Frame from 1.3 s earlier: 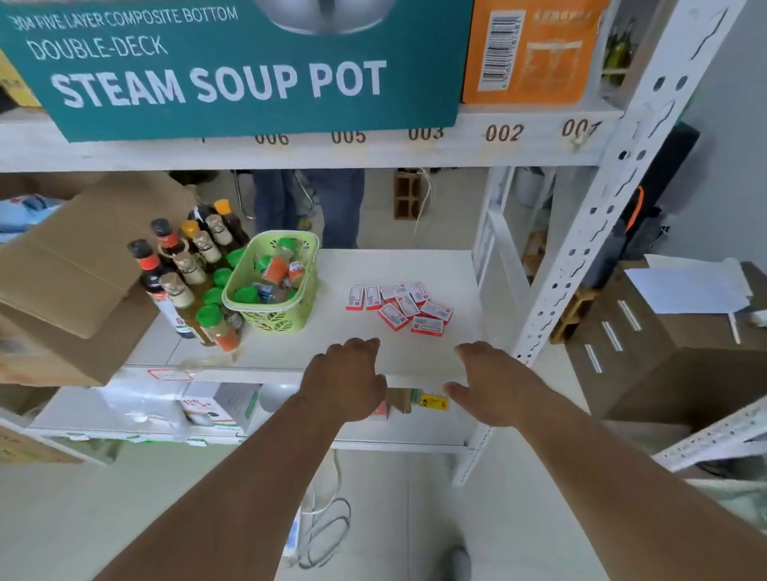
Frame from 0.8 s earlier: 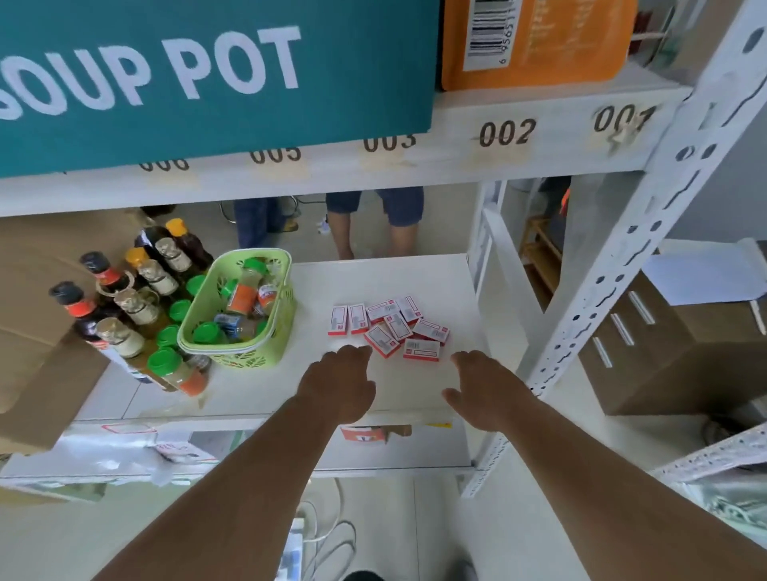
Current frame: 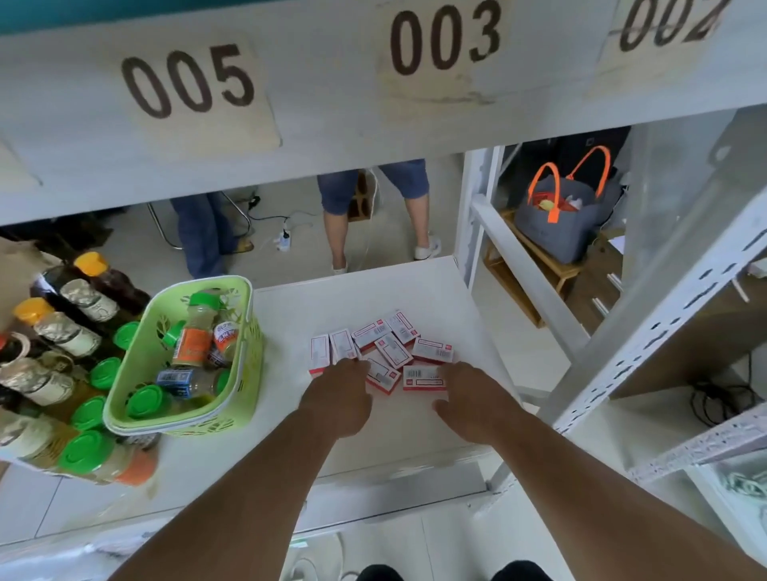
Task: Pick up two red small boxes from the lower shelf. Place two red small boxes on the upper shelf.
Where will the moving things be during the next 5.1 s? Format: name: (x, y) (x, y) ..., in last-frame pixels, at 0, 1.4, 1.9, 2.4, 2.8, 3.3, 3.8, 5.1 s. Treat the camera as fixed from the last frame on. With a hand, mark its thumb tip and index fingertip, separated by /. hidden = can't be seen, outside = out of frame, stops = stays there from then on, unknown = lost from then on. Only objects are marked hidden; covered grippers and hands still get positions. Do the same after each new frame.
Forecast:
small red and white box: (381, 375) (384, 428) outside hidden hidden hidden hidden hidden
small red and white box: (424, 376) (477, 442) outside hidden hidden hidden hidden hidden
left hand: (370, 389)/(369, 359) (371, 460)/(362, 409) outside unknown
right hand: (434, 397)/(436, 374) (502, 462)/(506, 435) outside unknown

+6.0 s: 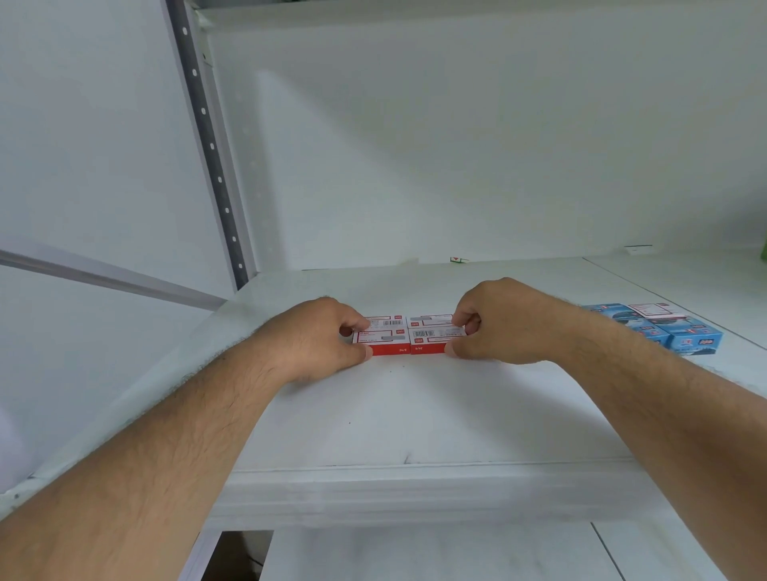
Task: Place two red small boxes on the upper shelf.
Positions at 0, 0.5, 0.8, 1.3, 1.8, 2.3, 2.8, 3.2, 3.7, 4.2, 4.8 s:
left hand: (374, 348)/(375, 324) (369, 343)/(358, 289) (350, 367)/(328, 302) outside/(260, 486) unknown
right hand: (445, 343)/(458, 328) (388, 354)/(401, 311) (371, 375)/(388, 332) outside/(348, 430) unknown

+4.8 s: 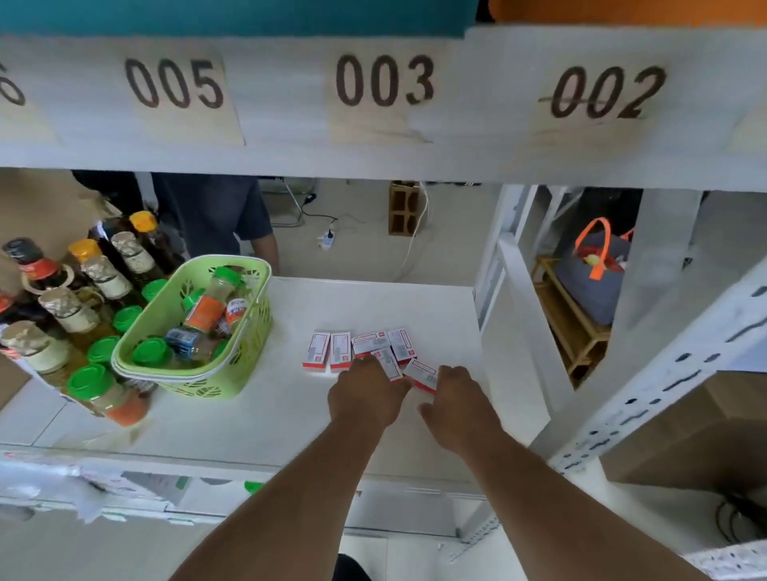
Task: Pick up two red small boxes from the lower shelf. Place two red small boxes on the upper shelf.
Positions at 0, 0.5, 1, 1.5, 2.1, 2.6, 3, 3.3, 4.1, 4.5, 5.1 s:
small red and white box: (387, 364) (381, 364) (373, 374) (373, 411) outside hidden hidden hidden hidden hidden hidden
small red and white box: (422, 375) (421, 379) (423, 384) (447, 439) outside hidden hidden hidden hidden hidden hidden
left hand: (419, 373)/(390, 355) (386, 374)/(359, 363) (367, 386)/(354, 364) (358, 445)/(351, 414) outside unknown
right hand: (419, 399)/(438, 377) (424, 391)/(436, 382) (425, 399)/(440, 390) (461, 484)/(478, 472) unknown

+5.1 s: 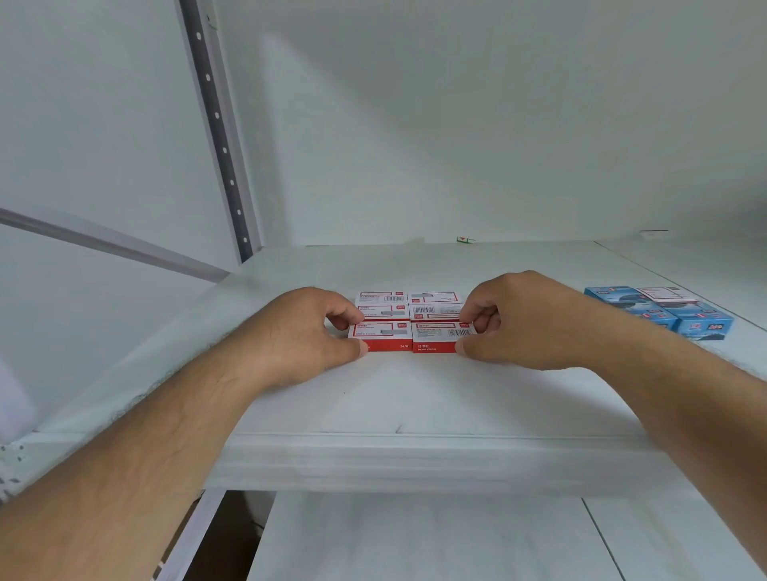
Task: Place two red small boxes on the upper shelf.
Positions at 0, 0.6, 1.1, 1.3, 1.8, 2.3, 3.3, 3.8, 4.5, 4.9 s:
left hand: (368, 343)/(370, 325) (370, 339)/(370, 319) (375, 316)/(362, 259) (383, 329)/(366, 269) (439, 448)/(373, 337) unknown
right hand: (456, 340)/(461, 324) (455, 335)/(461, 317) (426, 322)/(433, 276) (404, 333)/(418, 290) (483, 470)/(444, 340) unknown

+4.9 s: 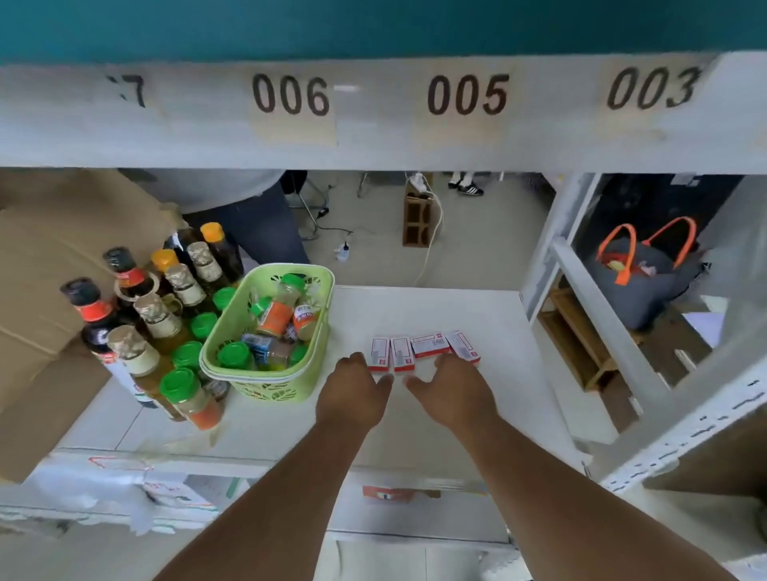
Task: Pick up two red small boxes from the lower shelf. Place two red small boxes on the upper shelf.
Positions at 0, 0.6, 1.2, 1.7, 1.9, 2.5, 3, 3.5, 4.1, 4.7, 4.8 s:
small red and white box: (379, 353) (376, 350) (367, 359) (389, 359) (417, 371) outside hidden hidden hidden hidden hidden
small red and white box: (403, 353) (401, 349) (399, 350) (443, 372) (486, 395) outside hidden hidden hidden hidden hidden
left hand: (389, 371)/(360, 360) (376, 361)/(359, 360) (369, 365)/(350, 366) (375, 368)/(372, 354) (402, 378)/(399, 358) outside unknown
right hand: (403, 371)/(430, 357) (395, 358)/(415, 361) (395, 360)/(415, 358) (441, 395)/(459, 374) (487, 423)/(508, 414) outside unknown

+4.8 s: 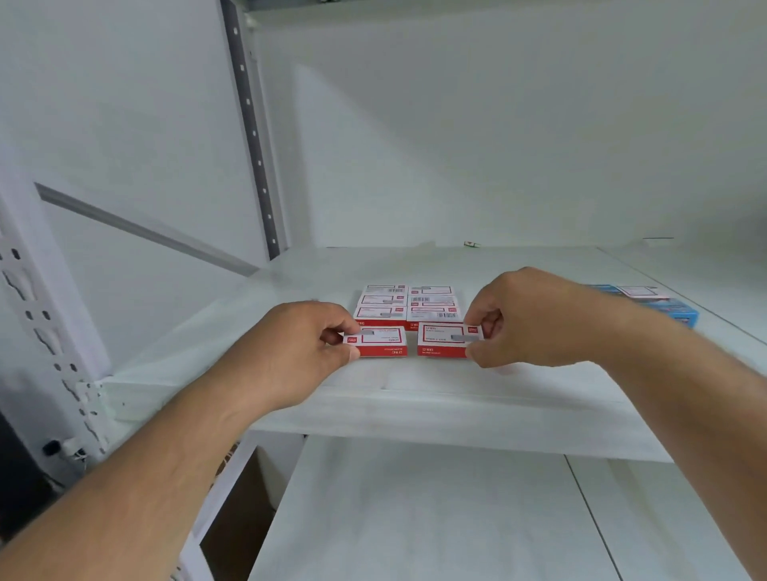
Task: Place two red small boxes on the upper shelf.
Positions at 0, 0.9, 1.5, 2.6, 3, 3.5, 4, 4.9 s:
small red and white box: (376, 341) (378, 333) (375, 330) (391, 352) (391, 352) hidden hidden hidden
small red and white box: (449, 340) (429, 332) (427, 330) (462, 353) (462, 353) hidden hidden hidden
left hand: (357, 349)/(361, 336) (362, 333)/(370, 321) (367, 328)/(368, 296) outside/(224, 490) unknown
right hand: (464, 351)/(465, 338) (443, 336)/(449, 327) (437, 331)/(450, 314) outside/(319, 446) unknown

